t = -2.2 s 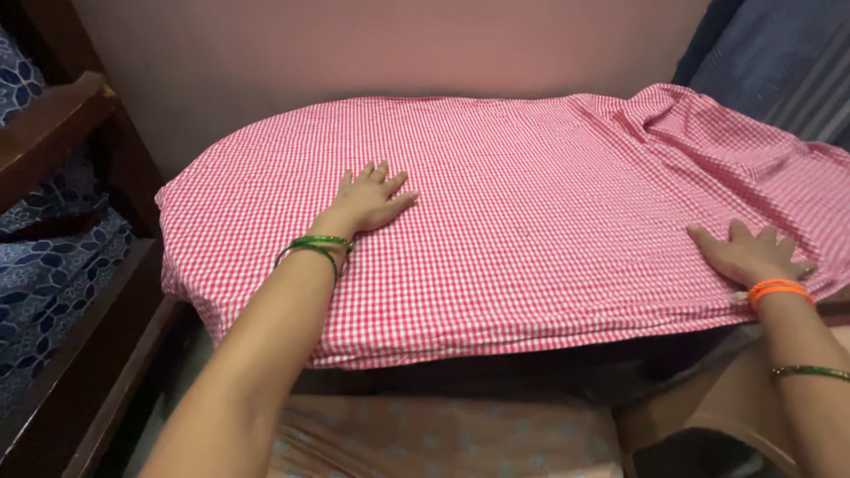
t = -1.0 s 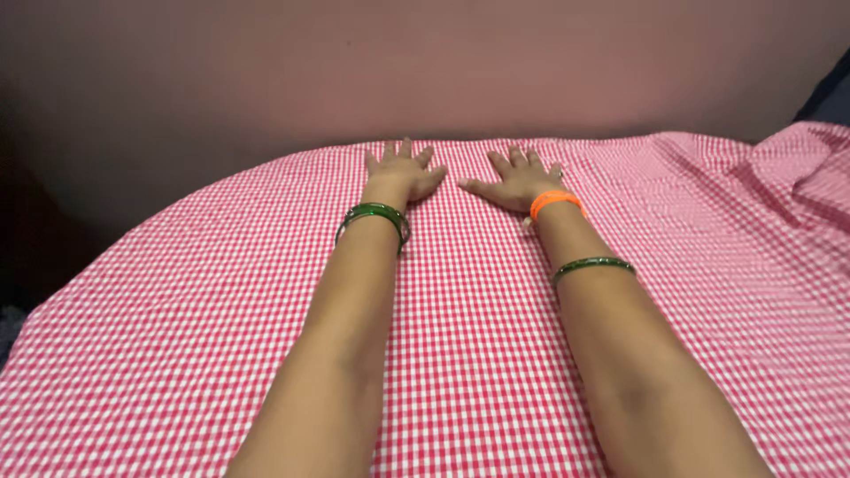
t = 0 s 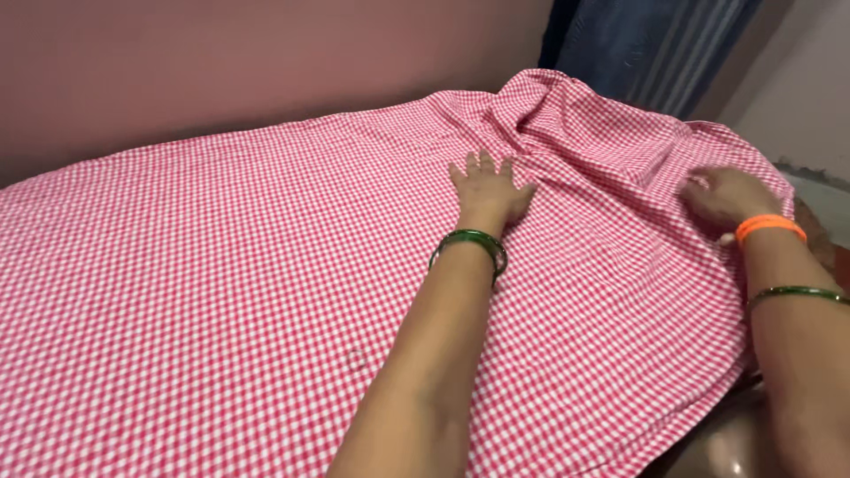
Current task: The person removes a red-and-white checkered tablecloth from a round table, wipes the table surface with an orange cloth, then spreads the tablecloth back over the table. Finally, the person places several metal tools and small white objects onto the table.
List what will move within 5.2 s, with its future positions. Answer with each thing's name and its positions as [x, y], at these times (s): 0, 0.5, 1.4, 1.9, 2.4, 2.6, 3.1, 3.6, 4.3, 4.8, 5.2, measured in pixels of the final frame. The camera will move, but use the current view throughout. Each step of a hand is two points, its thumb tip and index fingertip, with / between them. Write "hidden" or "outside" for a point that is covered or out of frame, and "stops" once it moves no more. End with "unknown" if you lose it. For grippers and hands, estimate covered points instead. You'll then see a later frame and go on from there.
red-and-white checkered tablecloth: [359, 272] [348, 278] [368, 265] [372, 264] [377, 265] [384, 259] [378, 260] [379, 264] [392, 262] [400, 259] [400, 249]
left hand: [532, 184]/[505, 156] [522, 187]/[493, 158] [508, 177]/[481, 155] [511, 177]/[483, 157] [511, 177]/[481, 153] [512, 178]/[478, 151] [510, 180]/[476, 163] stops
right hand: [671, 182]/[684, 170] [692, 201]/[734, 194] [630, 135]/[638, 119] [613, 136]/[618, 132] [660, 57]/[662, 54] [616, 66]/[618, 49] [624, 29]/[641, 2] [590, 137]/[593, 128] [746, 193]/[767, 182] [742, 153]/[767, 133] [703, 196]/[749, 188]

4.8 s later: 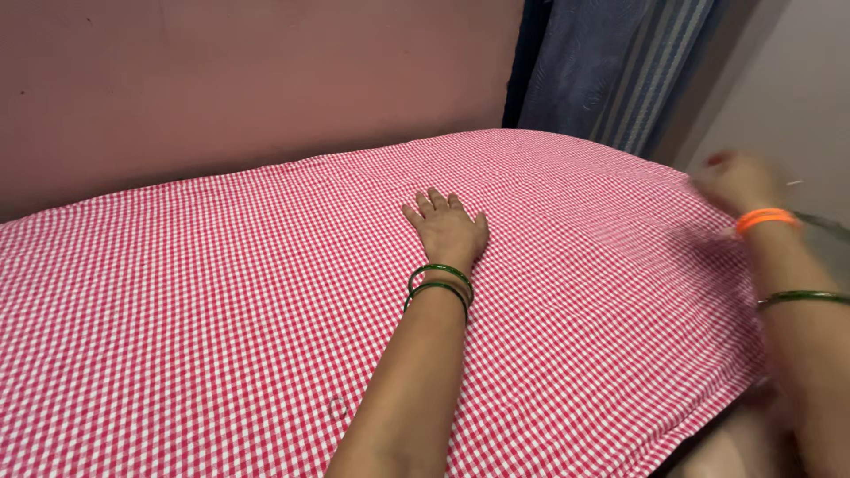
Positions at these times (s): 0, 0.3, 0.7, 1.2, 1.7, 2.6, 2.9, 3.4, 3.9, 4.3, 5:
red-and-white checkered tablecloth: [365, 299] [337, 474] stops
left hand: [480, 214]/[446, 193] [478, 215]/[445, 194] [479, 215]/[446, 194] [453, 200]/[436, 199] [397, 190]/[364, 184] [386, 202]/[351, 177] [383, 199]/[350, 178] [372, 241]/[343, 219] [379, 306]/[341, 275] [369, 318]/[335, 281] [360, 318]/[322, 286]
right hand: [693, 184]/[714, 165] [662, 225]/[704, 216] [626, 222]/[661, 207] [470, 194]/[482, 173] [394, 199]/[409, 172] [375, 170]/[388, 150] [387, 202]/[400, 181] [488, 252]/[528, 225] [582, 297]/[634, 274] [487, 336]/[533, 281] [469, 292]/[508, 258]

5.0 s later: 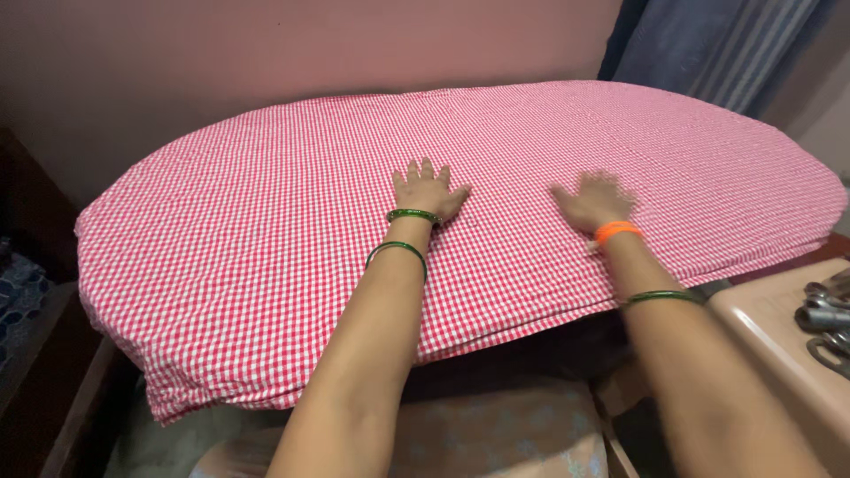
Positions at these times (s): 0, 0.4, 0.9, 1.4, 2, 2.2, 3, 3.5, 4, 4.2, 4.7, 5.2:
left hand: [469, 187]/[444, 166] [472, 188]/[446, 167] [459, 189]/[440, 168] [463, 192]/[442, 170] [459, 192]/[440, 170] [460, 190]/[441, 172] [553, 191]/[528, 166] [557, 191]/[535, 167] [673, 179]/[673, 167] [754, 209]/[754, 200] [783, 238]/[782, 229] [738, 224]/[738, 214]
right hand: [549, 190]/[586, 175] [583, 183]/[633, 173] [548, 172]/[576, 161] [664, 174]/[717, 172] [646, 182]/[689, 179] [657, 192]/[708, 191] [729, 223]/[759, 189] outside outside outside outside outside

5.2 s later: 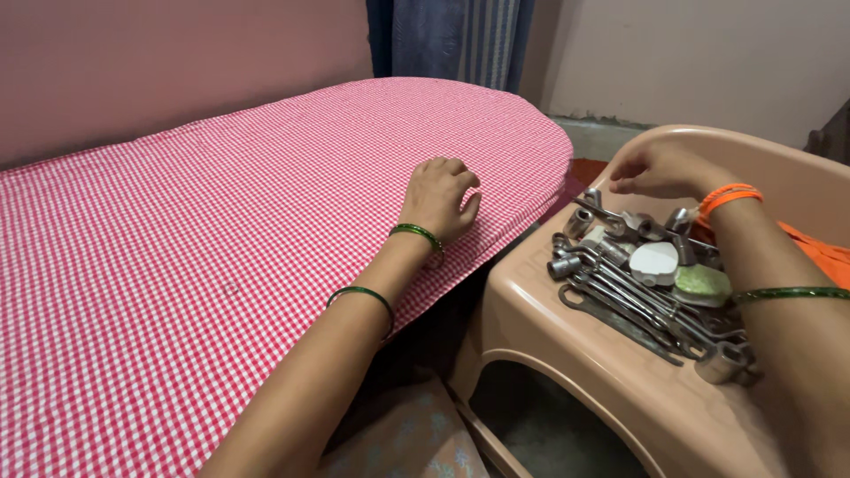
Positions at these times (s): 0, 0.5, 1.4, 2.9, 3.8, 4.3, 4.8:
short metal socket wrench: hidden [659, 234] [666, 171] [237, 177] [250, 174] stops
long white plug adapter: [653, 262] [653, 262] [653, 262] [653, 262] [653, 262] [627, 251] [514, 195]
left hand: [473, 196]/[472, 187] [444, 200]/[438, 197] [290, 189]/[292, 190] [209, 182]/[205, 175] [440, 187]/[448, 170] [515, 237]/[521, 221] [255, 178]/[255, 166]
right hand: [619, 187]/[621, 180] [655, 229]/[656, 217] [667, 142]/[663, 142] [248, 197]/[252, 180] [622, 225]/[620, 207] [627, 280]/[619, 231] [495, 214]/[501, 163]

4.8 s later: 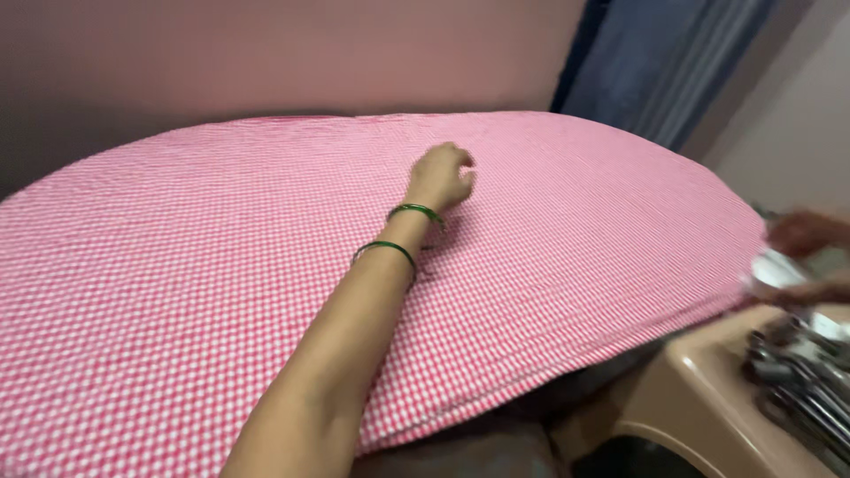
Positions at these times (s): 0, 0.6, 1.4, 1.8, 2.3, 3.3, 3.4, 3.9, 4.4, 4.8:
long white plug adapter: [777, 272] [398, 136] [408, 135] stops
green-topped plug adapter: outside outside outside outside outside outside outside [551, 142] [380, 126] [383, 132]
left hand: [470, 177]/[471, 166] [409, 190]/[384, 169] [411, 197]/[388, 172] [573, 203]/[582, 203] outside outside outside [548, 174]/[541, 122] [321, 153]/[312, 138] [323, 162]/[320, 142]
right hand: [738, 285]/[754, 233] [393, 152]/[396, 120] [518, 161]/[506, 140] outside/[849, 252] outside outside outside [531, 158]/[544, 123] [378, 142]/[366, 109] [383, 136]/[377, 105]

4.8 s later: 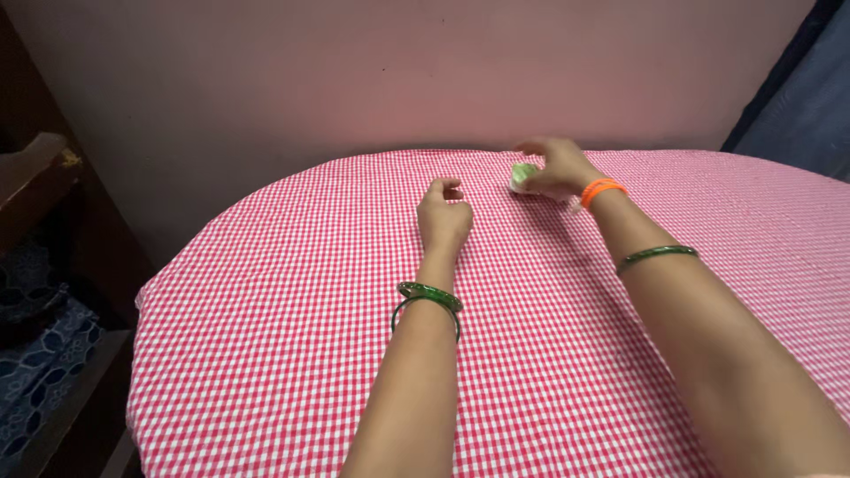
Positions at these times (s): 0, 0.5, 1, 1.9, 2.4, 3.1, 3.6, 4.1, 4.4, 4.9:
small white plug adapter: hidden hidden hidden hidden hidden outside [645, 216] [607, 186] [597, 188] [597, 189]
left hand: [459, 209]/[457, 186] [457, 206]/[459, 189] [459, 203]/[461, 186] outside outside outside [631, 232]/[609, 189] [525, 190]/[498, 175] [523, 193]/[499, 179] [516, 199]/[499, 182]
right hand: [524, 182]/[520, 148] [550, 195]/[547, 156] [605, 196]/[614, 141] outside outside outside [642, 211]/[648, 192] [599, 182]/[618, 171] [600, 177]/[607, 177] [613, 156]/[618, 153]

